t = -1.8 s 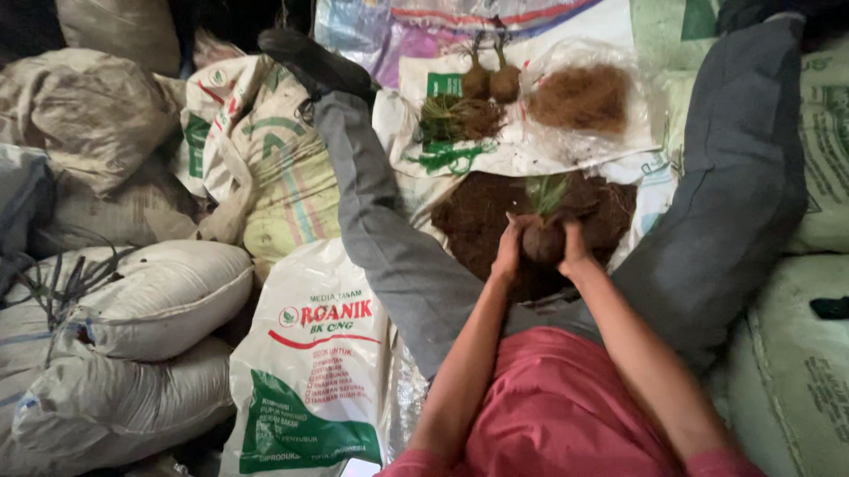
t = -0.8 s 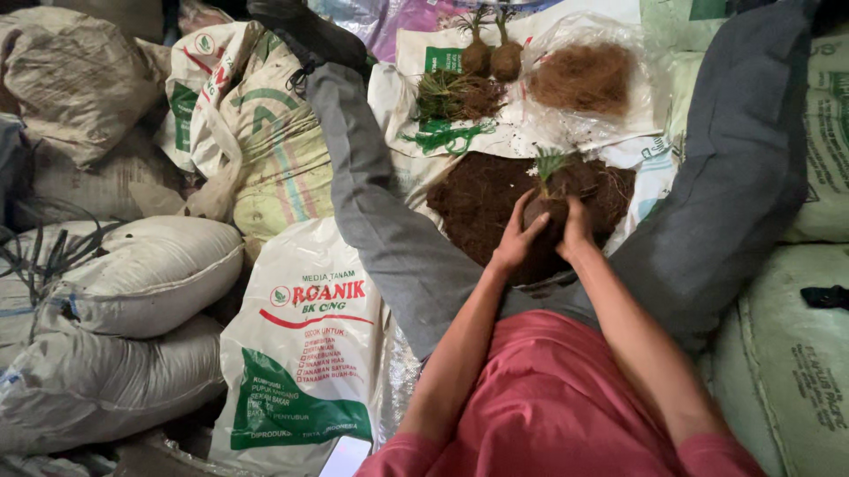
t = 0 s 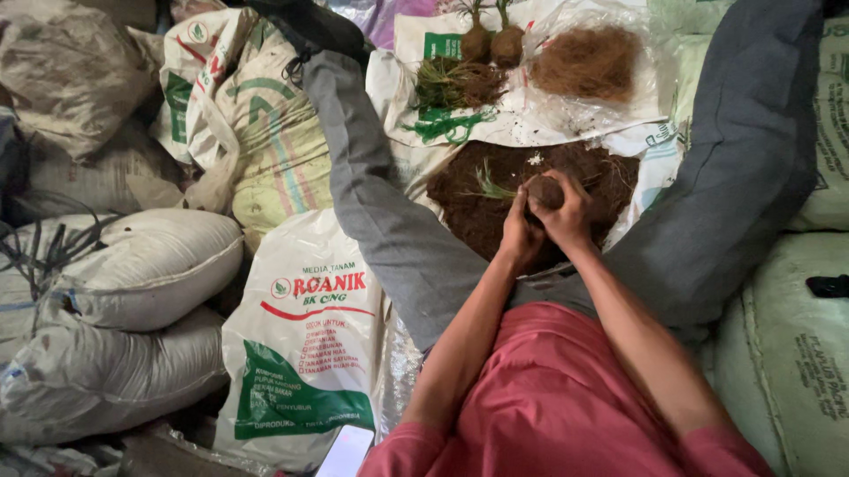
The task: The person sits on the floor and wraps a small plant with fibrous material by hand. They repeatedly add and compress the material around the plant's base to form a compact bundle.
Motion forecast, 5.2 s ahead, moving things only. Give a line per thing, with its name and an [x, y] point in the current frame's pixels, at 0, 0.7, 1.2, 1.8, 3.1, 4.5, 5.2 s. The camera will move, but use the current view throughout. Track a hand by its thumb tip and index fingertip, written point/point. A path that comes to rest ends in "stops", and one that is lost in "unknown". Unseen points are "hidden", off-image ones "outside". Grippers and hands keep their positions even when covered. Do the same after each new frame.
left hand: [521, 189]/[539, 177] [522, 187]/[538, 181] [520, 185]/[540, 185] [527, 190]/[514, 168] [522, 191]/[516, 175] [507, 187]/[535, 179] [517, 192]/[523, 172]

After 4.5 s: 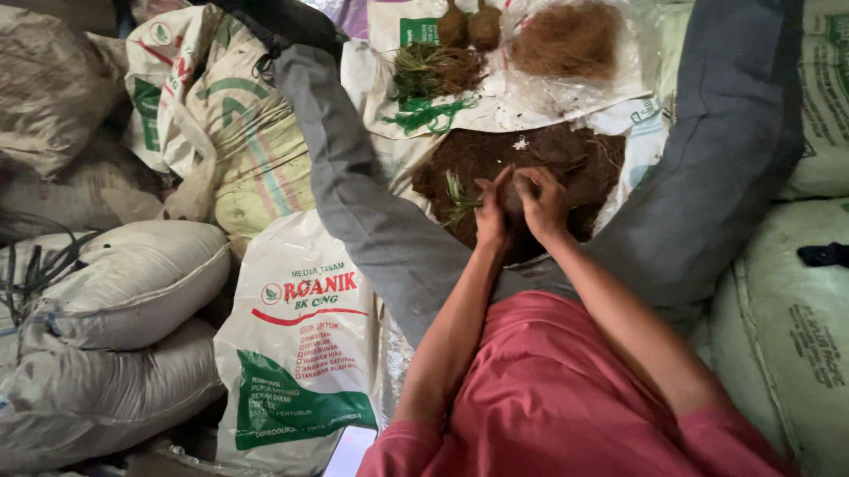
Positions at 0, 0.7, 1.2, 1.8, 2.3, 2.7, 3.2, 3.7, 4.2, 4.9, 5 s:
left hand: [484, 178]/[512, 168] [495, 183]/[499, 162] [487, 176]/[508, 164] [510, 176]/[513, 160] [509, 182]/[513, 162] [499, 176]/[503, 160] [499, 174]/[507, 165] [515, 187]/[520, 167] [526, 192]/[523, 174] [530, 184]/[527, 168] [531, 184]/[528, 165]
right hand: [515, 177]/[518, 174] [506, 183]/[517, 174] [507, 186]/[513, 172] [524, 180]/[525, 171] [517, 180]/[524, 172] [515, 184]/[521, 171] [512, 186]/[525, 170] [533, 176]/[531, 171] [537, 176]/[529, 179] [541, 172]/[537, 173] [541, 171]/[536, 170]

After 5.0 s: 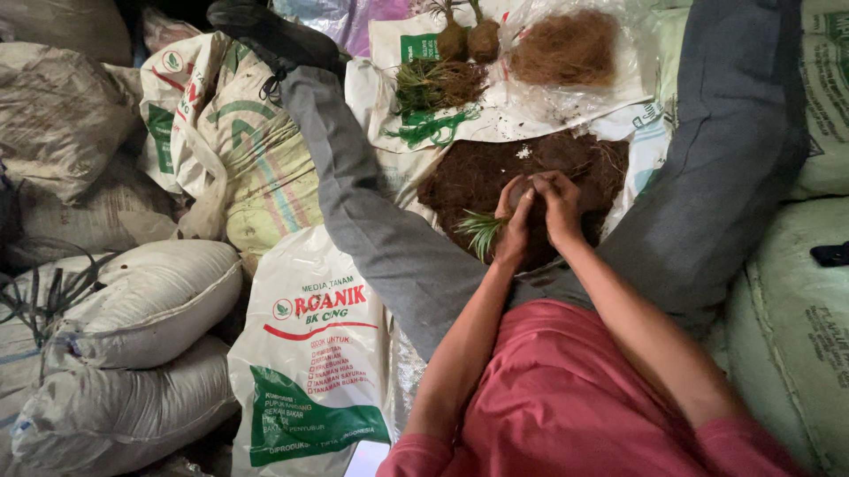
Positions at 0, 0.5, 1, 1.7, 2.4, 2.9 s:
left hand: [529, 193]/[525, 174] [523, 193]/[515, 177] [501, 189]/[515, 185] [509, 193]/[518, 182] [487, 193]/[521, 183] [491, 192]/[527, 181]
right hand: [539, 180]/[534, 179] [541, 178]/[536, 178] [513, 189]/[519, 173] [521, 179]/[526, 172] [507, 187]/[524, 172] [506, 192]/[524, 171]

